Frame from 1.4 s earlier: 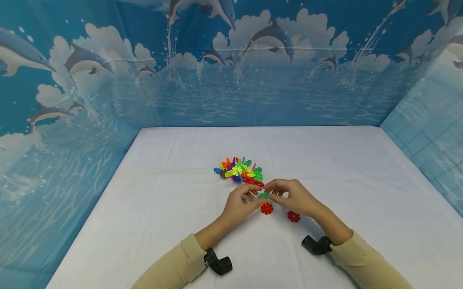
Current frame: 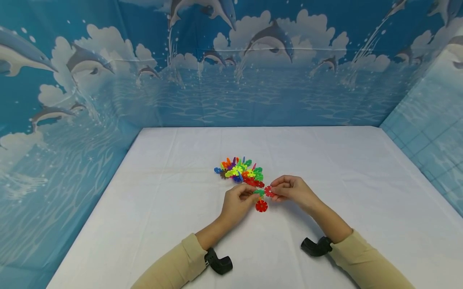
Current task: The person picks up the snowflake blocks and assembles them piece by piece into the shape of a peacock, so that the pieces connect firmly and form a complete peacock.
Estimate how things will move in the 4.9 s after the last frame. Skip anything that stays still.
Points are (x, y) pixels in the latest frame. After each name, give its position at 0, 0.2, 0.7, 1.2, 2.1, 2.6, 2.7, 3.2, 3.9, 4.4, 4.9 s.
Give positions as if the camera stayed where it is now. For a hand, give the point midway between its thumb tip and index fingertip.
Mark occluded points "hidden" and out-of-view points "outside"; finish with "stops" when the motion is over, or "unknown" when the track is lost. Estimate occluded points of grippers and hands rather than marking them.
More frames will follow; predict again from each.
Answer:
green snowflake disc: (260, 193) (259, 193) (260, 194) (262, 196) (268, 210) (271, 216) (272, 216) (268, 198) (274, 186) (280, 182) (279, 182)
red snowflake disc: (269, 191) (268, 193) (269, 196) (271, 201) (271, 219) (273, 223) (274, 224) (267, 207) (269, 191) (276, 188) (275, 188)
small orange, yellow and red snowflake assembly: (260, 201) (261, 201) (260, 203) (259, 205) (262, 209) (262, 212) (263, 212) (266, 204) (273, 197) (275, 194) (276, 195)
left hand: (265, 194) (266, 194) (266, 196) (268, 195) (260, 186) (256, 155) (256, 154) (252, 159) (251, 165) (273, 184) (271, 196)
right hand: (279, 188) (277, 190) (275, 192) (276, 196) (272, 204) (274, 210) (274, 214) (278, 203) (281, 194) (284, 190) (285, 192)

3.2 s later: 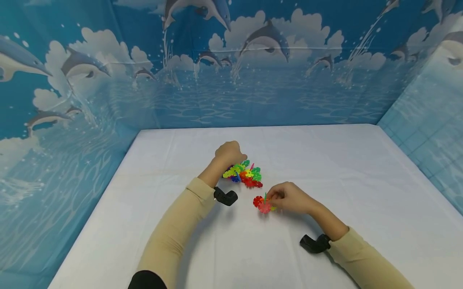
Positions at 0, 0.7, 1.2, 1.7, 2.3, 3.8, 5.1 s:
green snowflake disc: (265, 197) (272, 186) (277, 182) (276, 182) (277, 180) (280, 186) (280, 184)
red snowflake disc: (265, 207) (267, 191) (274, 188) stops
small orange, yellow and red snowflake assembly: (264, 204) (271, 197) (273, 194) stops
left hand: (249, 159) (248, 165) (270, 184) (269, 196) (275, 192) (248, 164) (241, 175)
right hand: (275, 202) (279, 194) (282, 190) (282, 192) (285, 186) stops

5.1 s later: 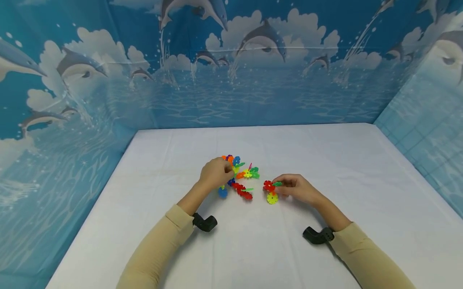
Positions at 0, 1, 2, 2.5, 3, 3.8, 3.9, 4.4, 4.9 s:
green snowflake disc: (278, 184) (262, 190) (263, 191) (262, 192) (261, 190) (256, 191) (255, 189) (247, 178) (244, 169)
red snowflake disc: (268, 185) (253, 192) (255, 194) (253, 194) (252, 193) (247, 192) (247, 191) (241, 184) hidden
small orange, yellow and red snowflake assembly: (272, 194) (261, 200) (264, 201) (263, 202) (261, 201) (257, 200) (256, 197) (251, 187) hidden
large multicolored snowflake assembly: (234, 177) (242, 194) (245, 195) (244, 195) (244, 194) (239, 194) (239, 193) (235, 189) (238, 182)
yellow, green and pink snowflake fan: (250, 173) (250, 173) (250, 173) (250, 173) (250, 173) (251, 175) (251, 174) (258, 156) (255, 174)
left hand: (238, 174) (247, 192) (251, 192) (250, 192) (250, 191) (244, 192) (243, 191) (237, 189) (243, 184)
right hand: (281, 187) (266, 193) (264, 193) (262, 194) (261, 193) (265, 180) (262, 180) (267, 161) (265, 179)

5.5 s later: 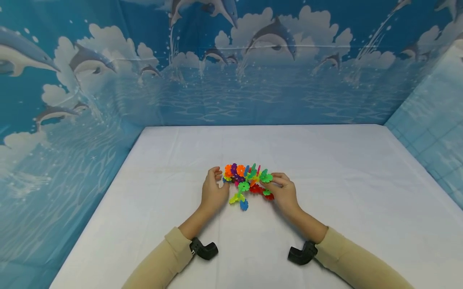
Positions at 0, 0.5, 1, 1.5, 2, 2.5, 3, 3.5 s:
large multicolored snowflake assembly: (242, 184) (243, 185) (244, 187) (245, 187) (251, 177) (253, 175) stops
yellow, green and pink snowflake fan: (261, 177) (261, 178) (262, 178) (262, 179) (268, 167) (271, 167) (272, 169) (270, 166)
left hand: (232, 175) (242, 181) (244, 186) (245, 186) (250, 180) (249, 175) (241, 177) (243, 179)
right hand: (269, 181) (267, 183) (263, 186) (262, 185) (270, 173) (277, 167) (287, 164) (274, 166)

